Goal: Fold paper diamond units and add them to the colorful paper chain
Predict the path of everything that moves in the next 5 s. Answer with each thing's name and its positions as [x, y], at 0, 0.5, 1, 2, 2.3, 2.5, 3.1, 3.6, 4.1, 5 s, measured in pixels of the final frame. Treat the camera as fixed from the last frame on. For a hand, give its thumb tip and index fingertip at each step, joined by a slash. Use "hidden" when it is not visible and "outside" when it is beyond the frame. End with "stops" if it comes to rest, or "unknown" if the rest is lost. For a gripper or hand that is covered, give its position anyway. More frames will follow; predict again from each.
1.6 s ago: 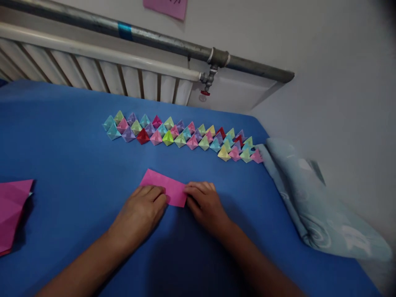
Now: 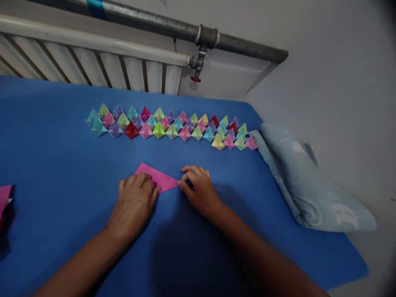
pink origami paper: [155, 178] [155, 179] [155, 178] [151, 179] [154, 180] [153, 180] [159, 181] [165, 181] [172, 188] [167, 200]
left hand: [159, 185]/[155, 187] [159, 186]/[153, 186] [156, 187]/[156, 182] [158, 197]/[157, 195] [159, 197]/[157, 195] [159, 196]/[157, 194] [161, 197]/[161, 193] [156, 193]/[162, 189] [161, 195]/[170, 187] [150, 192]/[162, 186]
right hand: [180, 180]/[182, 185] [180, 181]/[183, 185] [175, 182]/[182, 184] [183, 181]/[176, 178] [181, 188]/[174, 181] [183, 187]/[175, 181] [180, 191]/[179, 182] [184, 194]/[178, 186] [182, 186]/[191, 194] [174, 209]/[166, 199]

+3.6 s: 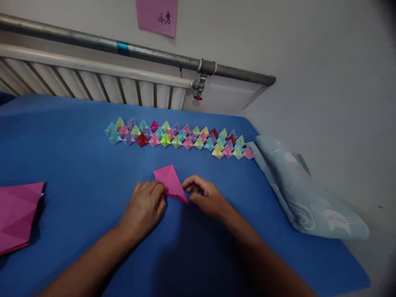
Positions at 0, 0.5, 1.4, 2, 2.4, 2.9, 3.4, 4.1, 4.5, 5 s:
pink origami paper: [171, 182] [178, 188] [173, 198] [188, 203] [183, 206] [178, 205] [179, 213] [179, 206] [182, 203] [183, 202]
left hand: [163, 193]/[168, 190] [167, 194]/[175, 187] [159, 190]/[169, 186] [172, 203]/[180, 198] [171, 201]/[176, 204] [173, 194]/[168, 206] [168, 199]/[178, 199] [173, 204]/[178, 202] [174, 206]/[178, 205] [178, 218]/[182, 205]
right hand: [188, 194]/[182, 187] [186, 187]/[193, 194] [178, 207]/[172, 198] [189, 189]/[184, 190] [189, 195]/[185, 198] [185, 192]/[187, 176] [178, 195]/[176, 175] [184, 198]/[176, 184] [194, 210]/[188, 206] [199, 211]/[188, 207]

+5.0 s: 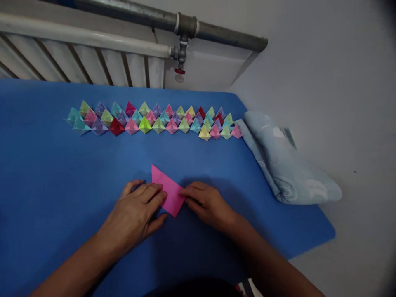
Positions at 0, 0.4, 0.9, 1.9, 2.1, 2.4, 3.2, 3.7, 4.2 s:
pink origami paper: [168, 191] [168, 188] [167, 183] [167, 184] [166, 183] [167, 184] [162, 187] [163, 189] [163, 154]
left hand: [163, 208]/[167, 195] [162, 200]/[166, 196] [163, 194]/[164, 195] [162, 191]/[159, 193] [161, 191]/[158, 193] [157, 192]/[167, 185] [156, 216]/[161, 198] [155, 212]/[157, 200] [159, 170]/[157, 167]
right hand: [185, 198]/[174, 196] [187, 195]/[180, 195] [185, 191]/[185, 194] [186, 189]/[188, 194] [186, 189]/[190, 193] [188, 189]/[190, 191] [176, 216]/[176, 194] [169, 196]/[173, 185] [167, 169]/[174, 169]

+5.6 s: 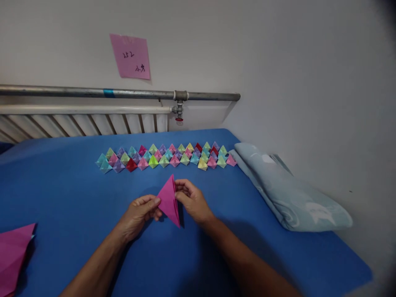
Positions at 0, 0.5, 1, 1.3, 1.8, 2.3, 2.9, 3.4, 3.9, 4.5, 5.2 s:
pink origami paper: [170, 200] [173, 209] [170, 210] [165, 215] [162, 216] [166, 209] [155, 216] [156, 220] [155, 217] [158, 210] [152, 215]
left hand: [163, 199]/[161, 205] [165, 204]/[164, 213] [170, 209]/[173, 197] [167, 209]/[165, 194] [157, 214]/[163, 198] [157, 206]/[159, 189] [156, 199]/[156, 204] [157, 202]/[157, 211] [155, 198]/[150, 209] [159, 202]/[158, 209] [150, 199]/[145, 204]
right hand: [174, 194]/[172, 185] [166, 208]/[168, 203] [170, 202]/[168, 197] [167, 206]/[162, 203] [167, 208]/[160, 208] [173, 199]/[163, 197] [171, 209]/[156, 205] [161, 211]/[163, 216] [160, 210]/[163, 209] [157, 216]/[162, 204] [157, 226]/[155, 211]

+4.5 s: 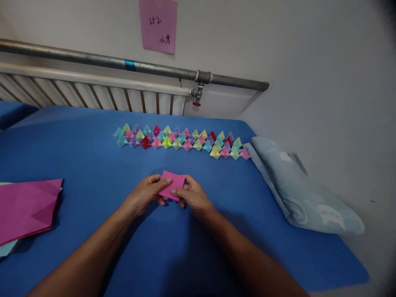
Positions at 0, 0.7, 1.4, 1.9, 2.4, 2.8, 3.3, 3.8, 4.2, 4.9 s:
pink origami paper: [171, 186] [166, 189] [169, 206] [172, 205] stops
left hand: [175, 177]/[171, 184] [166, 174]/[160, 178] [168, 196]/[169, 198] [165, 218]/[170, 210] [166, 212]/[167, 208] [167, 210]/[167, 208] [164, 209]/[164, 213] [165, 209]/[167, 207] [164, 204]/[161, 208] [163, 200]/[159, 208]
right hand: [170, 190]/[174, 181] [170, 199]/[168, 187] [175, 199]/[171, 202] [185, 199]/[178, 204] [184, 207]/[178, 209] [183, 207]/[177, 209] [182, 211]/[176, 208] [181, 202]/[179, 205] [183, 197]/[183, 202] [183, 192]/[183, 199]

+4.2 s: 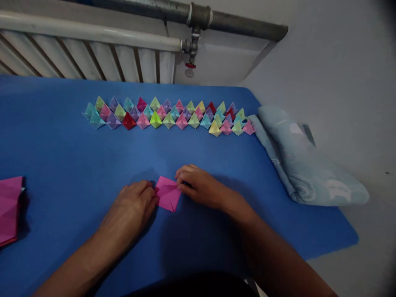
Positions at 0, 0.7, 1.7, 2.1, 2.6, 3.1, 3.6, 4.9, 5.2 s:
left hand: [157, 195]/[155, 198] [156, 191]/[152, 199] [153, 193]/[149, 195] [154, 204]/[172, 194] [167, 209]/[164, 198] [160, 201]/[164, 198] [159, 205]/[159, 197] [153, 196]/[150, 199] [152, 195]/[148, 199]
right hand: [179, 185]/[179, 191] [179, 179]/[179, 188] [176, 182]/[184, 184] [179, 183]/[183, 184] [182, 182]/[184, 184] [178, 186]/[168, 190] [167, 194]/[164, 196] [166, 189]/[168, 193] [165, 186]/[169, 190]

